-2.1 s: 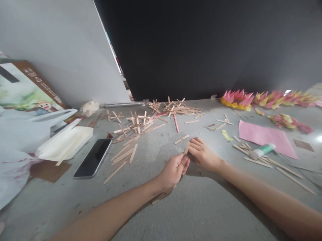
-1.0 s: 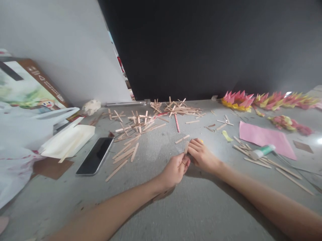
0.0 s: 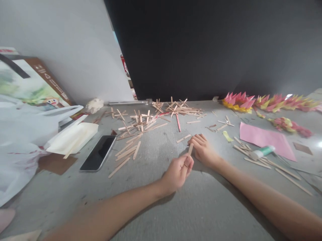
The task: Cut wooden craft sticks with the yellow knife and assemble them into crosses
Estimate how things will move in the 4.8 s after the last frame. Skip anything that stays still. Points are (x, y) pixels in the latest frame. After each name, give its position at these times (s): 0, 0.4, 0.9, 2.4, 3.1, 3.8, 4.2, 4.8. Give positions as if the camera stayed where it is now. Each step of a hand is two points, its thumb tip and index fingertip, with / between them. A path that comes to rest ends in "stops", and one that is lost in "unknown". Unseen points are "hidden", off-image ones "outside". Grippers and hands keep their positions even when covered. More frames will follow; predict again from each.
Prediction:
yellow utility knife: hidden (191, 148) (215, 136) (210, 138) (210, 138) (210, 138) (210, 138) (194, 136)
wooden craft stick: (190, 151) (181, 141) (173, 137) (175, 138) (174, 138) (184, 139) (182, 140) (180, 139)
notched wooden craft stick: (184, 139) (184, 139) (184, 139) (181, 139) (183, 139) (192, 130) (180, 143) (180, 143)
left hand: (190, 156)/(188, 168) (184, 147)/(187, 153) (177, 139)/(175, 149) (179, 142)/(179, 144) (179, 143)/(179, 142) (183, 145)/(185, 150) (183, 145)/(184, 149) (181, 144)/(182, 149)
right hand: (194, 145)/(189, 149) (194, 146)/(189, 148) (194, 138)/(196, 144) (186, 144)/(183, 137) (189, 139)/(189, 141) (195, 134)/(189, 136) (191, 141)/(188, 136) (196, 139)/(192, 138)

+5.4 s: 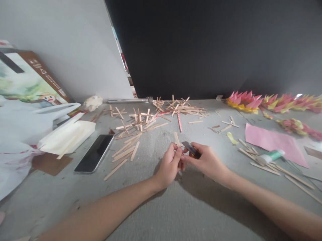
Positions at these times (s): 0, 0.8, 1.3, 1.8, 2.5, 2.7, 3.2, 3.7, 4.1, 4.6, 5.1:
wooden craft stick: (177, 141) (186, 142) (188, 144) (187, 144) (188, 145) (186, 145) stops
left hand: (182, 146)/(180, 153) (185, 147)/(187, 154) (186, 151)/(187, 158) (186, 151)/(187, 158) (188, 152)/(188, 162) (190, 154)/(190, 165) (190, 154)/(188, 166) stops
right hand: (182, 155)/(191, 158) (194, 150)/(187, 149) (193, 151)/(184, 148) (193, 151)/(185, 149) (193, 151)/(185, 150) stops

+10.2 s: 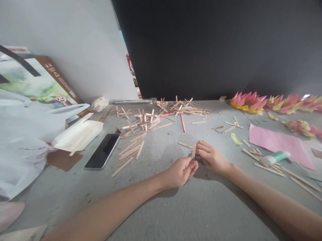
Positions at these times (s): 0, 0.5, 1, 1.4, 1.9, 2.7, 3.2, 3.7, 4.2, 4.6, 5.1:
yellow utility knife: (198, 157) (197, 155) (195, 154) (195, 155) (196, 154) (196, 155) (196, 148) (196, 153) (198, 156) (198, 157) (200, 160)
wooden craft stick: (194, 152) (192, 149) (191, 148) (190, 149) (191, 148) (192, 149) (188, 146) (192, 148) (194, 151) (194, 152) (195, 155)
left hand: (199, 161)/(192, 171) (197, 158)/(192, 170) (196, 158)/(191, 170) (196, 157)/(192, 170) (195, 158)/(191, 170) (197, 159)/(192, 171) (191, 154)/(190, 166) (195, 157)/(192, 170) (197, 159)/(192, 173) (198, 160)/(192, 173) (201, 163)/(193, 174)
right hand: (198, 153)/(193, 158) (198, 152)/(193, 157) (197, 152)/(193, 157) (197, 152)/(193, 157) (198, 151)/(194, 156) (197, 152)/(193, 157) (200, 147)/(195, 148) (198, 152)/(192, 155) (199, 154)/(193, 158) (199, 154)/(193, 159) (200, 155)/(194, 161)

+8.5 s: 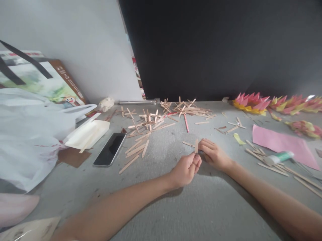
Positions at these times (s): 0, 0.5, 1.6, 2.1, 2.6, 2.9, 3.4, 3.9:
yellow utility knife: (201, 152) (201, 152) (200, 153) (198, 148) (201, 147) (202, 146) (200, 146) (214, 169)
wooden craft stick: (196, 147) (197, 147) (196, 147) (190, 143) (189, 142) (190, 142) (191, 142) (188, 140)
left hand: (199, 156)/(196, 168) (200, 155)/(196, 168) (199, 155)/(196, 168) (194, 149)/(195, 160) (194, 148)/(194, 159) (195, 149)/(195, 150) (196, 149)/(193, 150) (192, 147)/(187, 150)
right hand: (202, 150)/(198, 155) (202, 150)/(199, 155) (201, 150)/(198, 154) (201, 148)/(196, 148) (201, 148)/(196, 146) (200, 148)/(196, 147) (200, 146)/(196, 146) (198, 154)/(202, 164)

